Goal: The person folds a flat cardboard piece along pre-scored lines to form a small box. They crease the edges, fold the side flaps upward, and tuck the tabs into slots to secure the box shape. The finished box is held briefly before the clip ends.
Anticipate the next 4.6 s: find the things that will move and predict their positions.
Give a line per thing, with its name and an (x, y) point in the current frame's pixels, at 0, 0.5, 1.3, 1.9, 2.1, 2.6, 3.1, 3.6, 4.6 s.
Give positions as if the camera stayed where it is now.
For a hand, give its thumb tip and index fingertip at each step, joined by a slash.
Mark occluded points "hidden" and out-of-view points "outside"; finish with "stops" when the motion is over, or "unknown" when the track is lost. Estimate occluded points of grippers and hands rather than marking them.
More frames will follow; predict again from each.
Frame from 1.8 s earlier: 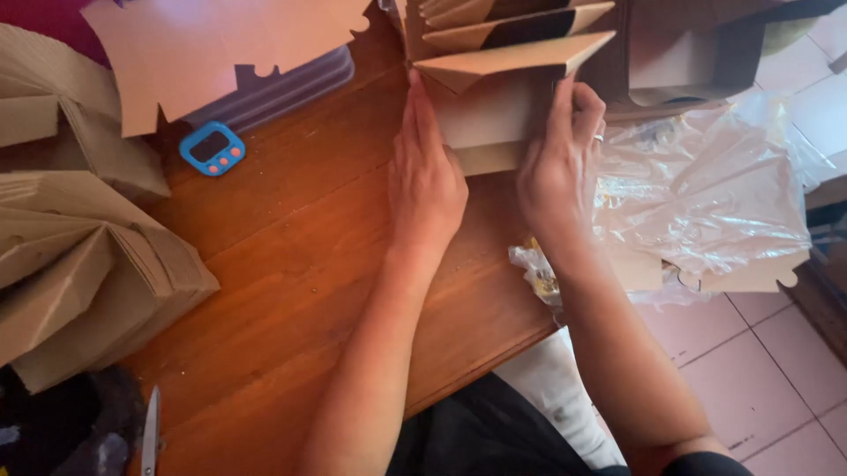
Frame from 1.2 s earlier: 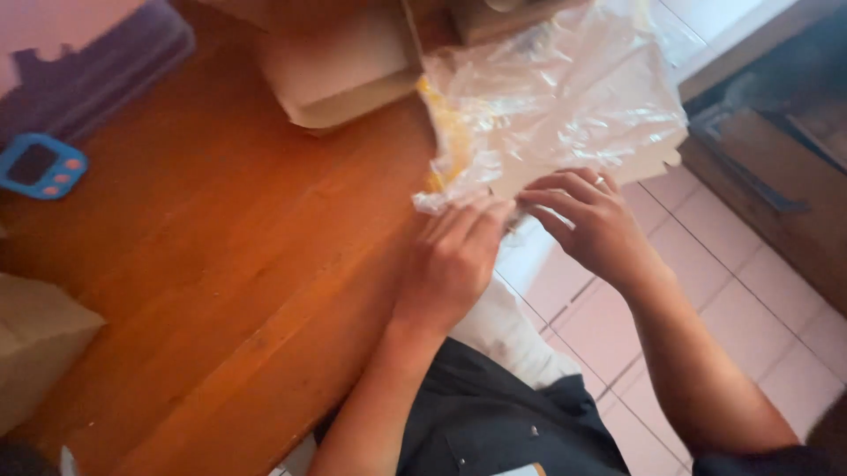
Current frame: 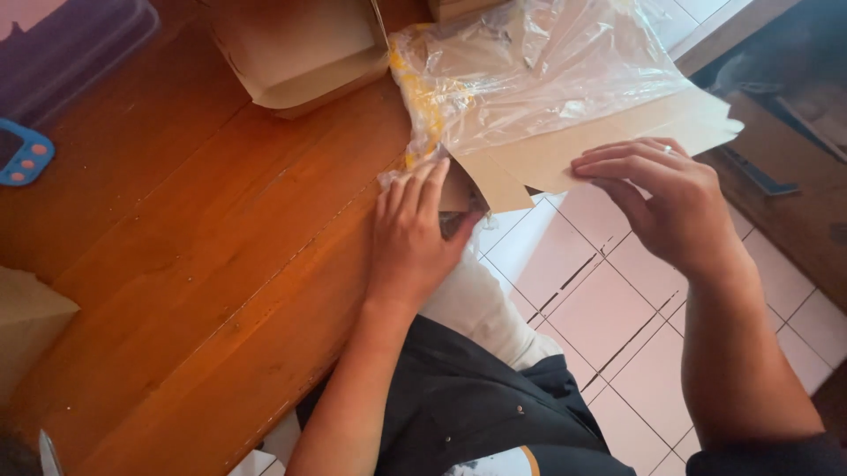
die-cut cardboard box blank: (576, 126) (560, 188) (304, 352) (239, 286) (202, 283) (236, 287) (244, 280) (250, 283) (246, 301)
left hand: (480, 215)/(445, 161) (468, 214)/(437, 163) (202, 336)/(200, 304) (80, 364)/(28, 349) (236, 389)/(201, 349) (267, 398)/(242, 386) (236, 373)/(226, 351) (285, 386)/(250, 356) (234, 397)/(173, 383)
right hand: (585, 182)/(576, 177) (552, 253)/(535, 251) outside/(299, 449) (320, 197)/(308, 139) (321, 182)/(286, 113) (294, 368)/(275, 348) (285, 333)/(257, 283) (284, 338)/(243, 285) (272, 374)/(273, 373)

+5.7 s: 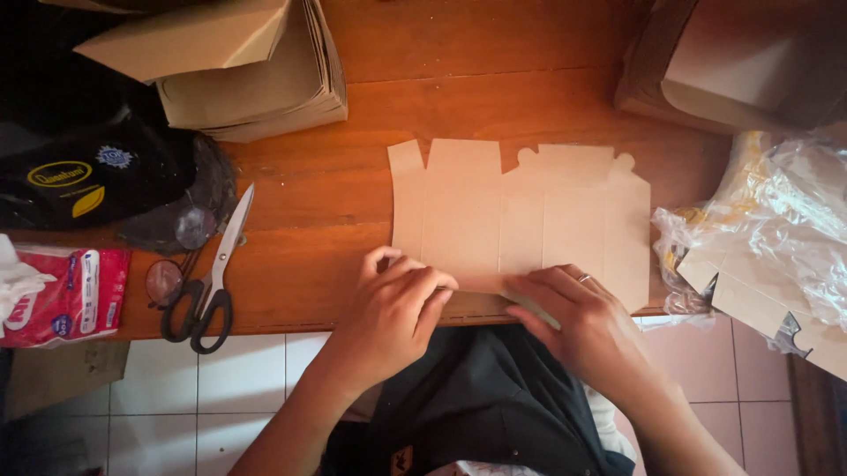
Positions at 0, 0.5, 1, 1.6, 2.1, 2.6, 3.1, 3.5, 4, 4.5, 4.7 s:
die-cut cardboard box blank: (520, 227) (519, 233) (523, 236) (488, 239) (485, 220) (482, 221) (475, 239) (479, 223) (479, 224) (464, 222) (464, 221)
left hand: (444, 289)/(447, 295) (476, 300)/(464, 288) (526, 316)/(516, 288) (516, 301)/(516, 285) (528, 278)/(514, 281) (537, 300)/(543, 274) (559, 301)/(560, 303) (565, 313)/(566, 293) (547, 316)/(555, 306) (517, 303)/(538, 282) (518, 302)/(536, 280)
right hand: (510, 313)/(509, 283) (518, 293)/(503, 264) (539, 309)/(558, 234) (592, 320)/(579, 292) (563, 290)/(569, 281) (561, 295)/(591, 232) (592, 308)/(587, 301) (582, 297)/(608, 254) (616, 295)/(622, 260) (564, 209)/(579, 158) (555, 204)/(571, 175)

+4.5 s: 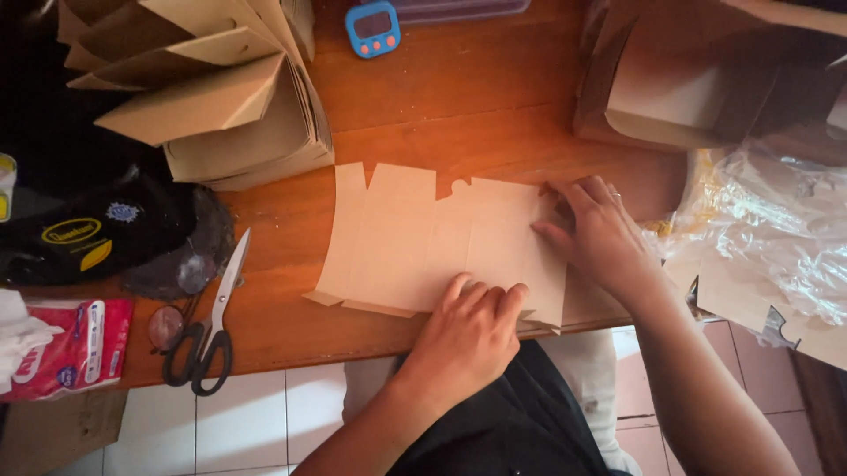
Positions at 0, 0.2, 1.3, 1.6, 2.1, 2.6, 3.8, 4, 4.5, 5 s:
die-cut cardboard box blank: (447, 249) (448, 248) (447, 254) (444, 258) (442, 260) (444, 261) (440, 260) (441, 259) (445, 257) (439, 269)
left hand: (503, 321)/(519, 299) (503, 320)/(517, 297) (504, 315)/(514, 295) (503, 310)/(509, 299) (510, 309)/(519, 286) (510, 310)/(517, 288) (507, 315)/(510, 304) (468, 319)/(464, 301) (479, 289)/(465, 264) (473, 272)/(467, 251)
right hand: (540, 230)/(548, 183) (532, 226)/(544, 199) (532, 237)/(551, 195) (528, 237)/(541, 216) (534, 224)/(544, 204) (539, 233)/(548, 230) (536, 266)/(534, 234) (535, 265)/(534, 231) (529, 230)/(539, 215) (501, 232)/(510, 208)

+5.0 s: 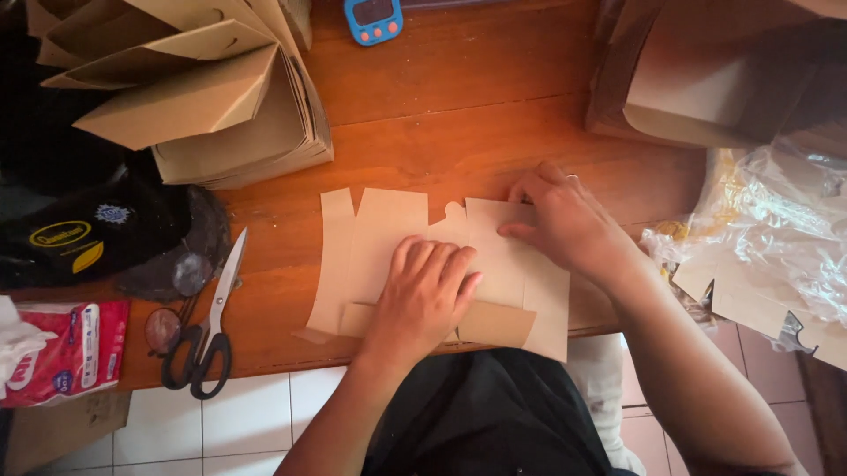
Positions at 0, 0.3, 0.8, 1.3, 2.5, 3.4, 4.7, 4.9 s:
die-cut cardboard box blank: (443, 271) (444, 272) (448, 275) (451, 277) (475, 268) (476, 271) stops
left hand: (479, 275)/(473, 254) (477, 273)/(470, 255) (476, 280)/(489, 235) (466, 272)/(489, 247) (477, 241)/(486, 185) (492, 225)/(487, 190) (434, 243)/(452, 194) (422, 243)/(415, 181)
right hand: (508, 231)/(517, 206) (512, 244)/(517, 226) (492, 290)/(502, 255) (496, 276)/(508, 272) (538, 258)/(525, 248) (537, 261)/(527, 250) (491, 265)/(483, 230) (493, 265)/(482, 235)

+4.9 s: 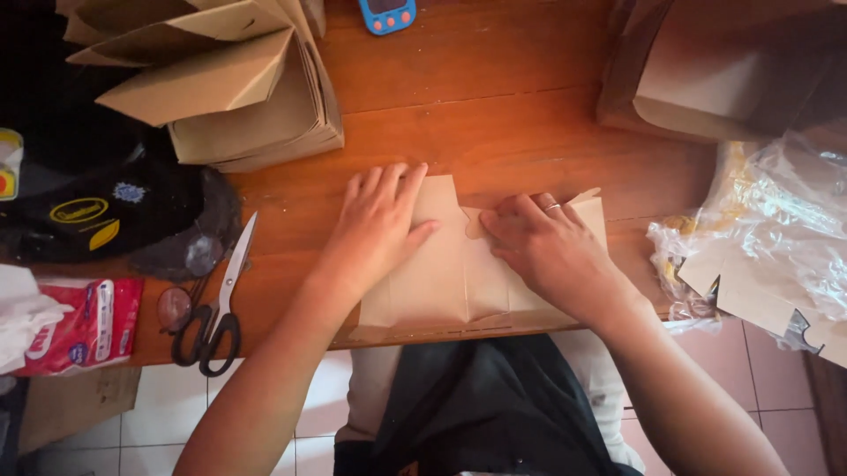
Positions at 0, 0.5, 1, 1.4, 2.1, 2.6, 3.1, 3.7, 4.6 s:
die-cut cardboard box blank: (476, 262) (477, 266) (484, 271) (504, 244) (518, 237) stops
left hand: (429, 230)/(424, 168) (447, 252)/(435, 227) (434, 273)/(436, 228) (445, 251)/(463, 204) (442, 224)/(429, 179) (441, 221)/(438, 179) (437, 226)/(425, 185) (426, 282)/(415, 210) (427, 254)/(423, 200)
right hand: (498, 254)/(488, 224) (499, 255)/(492, 226) (442, 259)/(453, 239) (472, 250)/(484, 209) (491, 251)/(495, 203) stops

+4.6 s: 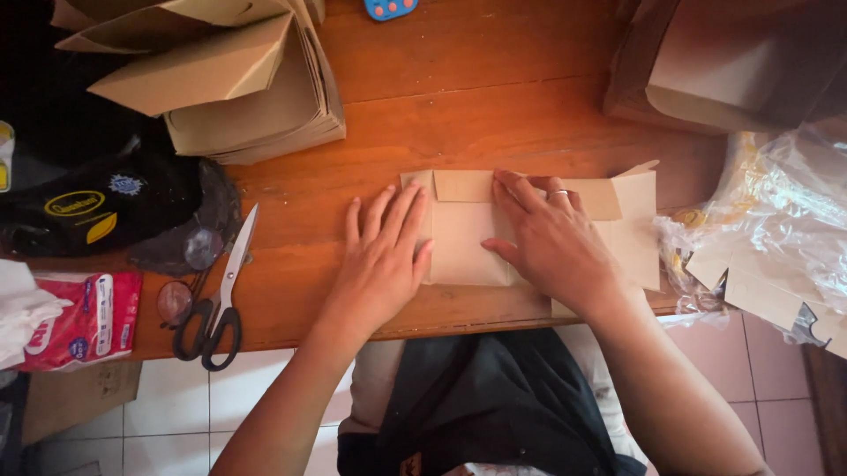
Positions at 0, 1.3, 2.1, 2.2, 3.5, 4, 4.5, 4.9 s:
die-cut cardboard box blank: (527, 231) (524, 236) (529, 232) (526, 232) (532, 215) (530, 219) (454, 205) (482, 197)
left hand: (430, 248)/(426, 193) (418, 279)/(400, 240) (458, 314)/(458, 273) (461, 307)/(465, 277) (425, 292)/(423, 288) (452, 320)/(453, 312) (405, 308)/(401, 305) (438, 302)/(431, 294)
right hand: (493, 247)/(498, 191) (496, 229)/(503, 173) (470, 300)/(468, 297) (468, 303)/(467, 293) (509, 297)/(507, 283) (489, 305)/(477, 305) (510, 317)/(495, 296) (529, 306)/(524, 295)

